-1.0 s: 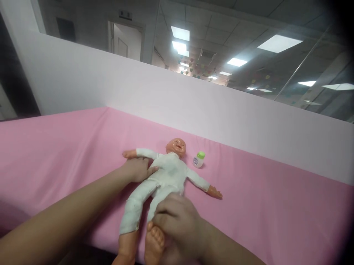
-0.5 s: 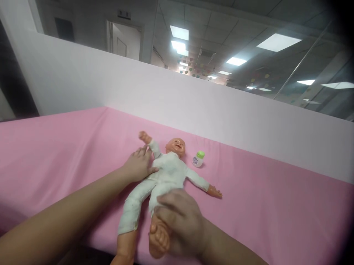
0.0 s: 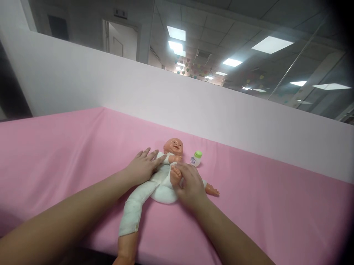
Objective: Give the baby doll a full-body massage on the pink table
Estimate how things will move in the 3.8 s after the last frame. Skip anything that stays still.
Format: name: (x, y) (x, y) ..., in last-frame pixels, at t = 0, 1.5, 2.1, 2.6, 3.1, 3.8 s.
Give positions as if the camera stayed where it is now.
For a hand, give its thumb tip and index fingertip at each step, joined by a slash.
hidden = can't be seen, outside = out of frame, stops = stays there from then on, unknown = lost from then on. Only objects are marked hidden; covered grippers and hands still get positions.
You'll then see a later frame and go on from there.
left hand: (153, 168)/(164, 155) (153, 169)/(166, 157) (156, 168)/(149, 162) (155, 169)/(149, 155) (155, 169)/(165, 156) (156, 169)/(148, 162)
right hand: (176, 178)/(174, 167) (176, 176)/(174, 165) (162, 225)/(154, 210) (155, 238)/(146, 222) (176, 176)/(176, 162) (146, 256)/(142, 238)

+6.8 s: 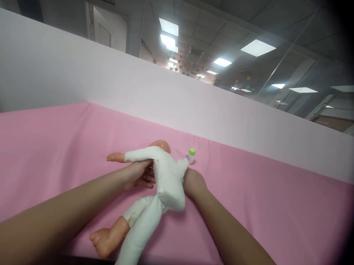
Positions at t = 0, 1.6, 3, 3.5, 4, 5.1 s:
baby doll with white cloth body: (167, 180) (156, 167) (163, 168) stops
right hand: (180, 177)/(182, 175) (176, 179)/(172, 163) (174, 189)/(172, 162) (167, 191)/(171, 164) (168, 186)/(166, 183) (170, 182)/(167, 187)

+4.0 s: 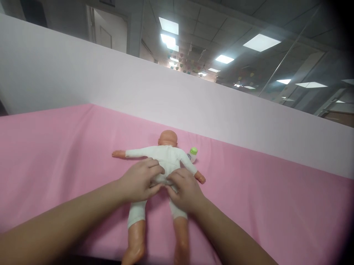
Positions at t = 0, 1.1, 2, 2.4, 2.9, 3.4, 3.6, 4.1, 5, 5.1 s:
baby doll with white cloth body: (166, 168) (166, 169) (165, 175) (164, 179) stops
left hand: (163, 184)/(163, 176) (161, 178)/(160, 182) (160, 176)/(166, 173) (161, 181)/(166, 177) (161, 177)/(166, 176) (161, 177)/(169, 172) (162, 177)/(169, 171) (162, 176)/(170, 166) (162, 177)/(167, 164) (162, 177)/(167, 164)
right hand: (169, 186)/(168, 182) (171, 182)/(168, 187) (171, 178)/(167, 173) (167, 183)/(165, 180) (168, 179)/(165, 174) (168, 179)/(165, 168) (168, 179)/(166, 168) (169, 179)/(168, 165) stops

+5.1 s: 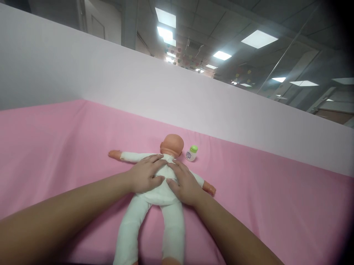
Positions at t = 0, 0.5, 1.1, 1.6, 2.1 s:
left hand: (162, 177)/(167, 163) (164, 177)/(167, 162) (155, 168)/(143, 172) (162, 166)/(164, 163) (164, 166)/(175, 156)
right hand: (168, 180)/(168, 164) (168, 179)/(168, 163) (173, 174)/(171, 164) (173, 179)/(172, 166) (179, 173)/(160, 174)

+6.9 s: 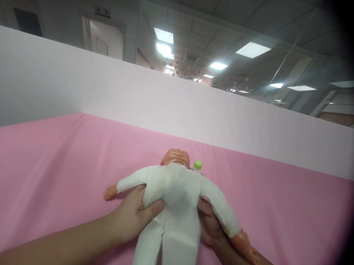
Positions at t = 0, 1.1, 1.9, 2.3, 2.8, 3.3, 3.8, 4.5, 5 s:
baby doll with white cloth body: (173, 206) (167, 191) (170, 182) (169, 181) (164, 192) (163, 199) stops
left hand: (167, 202)/(172, 190) (158, 193)/(147, 194) (151, 206)/(163, 183) (156, 185)/(160, 183) (155, 215)/(150, 214) (169, 145)/(165, 143) (171, 152)/(166, 146) (167, 153)/(166, 146) (169, 150)/(168, 147)
right hand: (193, 193)/(182, 186) (182, 194)/(183, 187) (187, 226)/(181, 182) (184, 191)/(181, 183) (177, 210)/(177, 205) (182, 152)/(184, 149) (172, 151)/(174, 147) (174, 152)/(175, 147) (175, 150)/(175, 149)

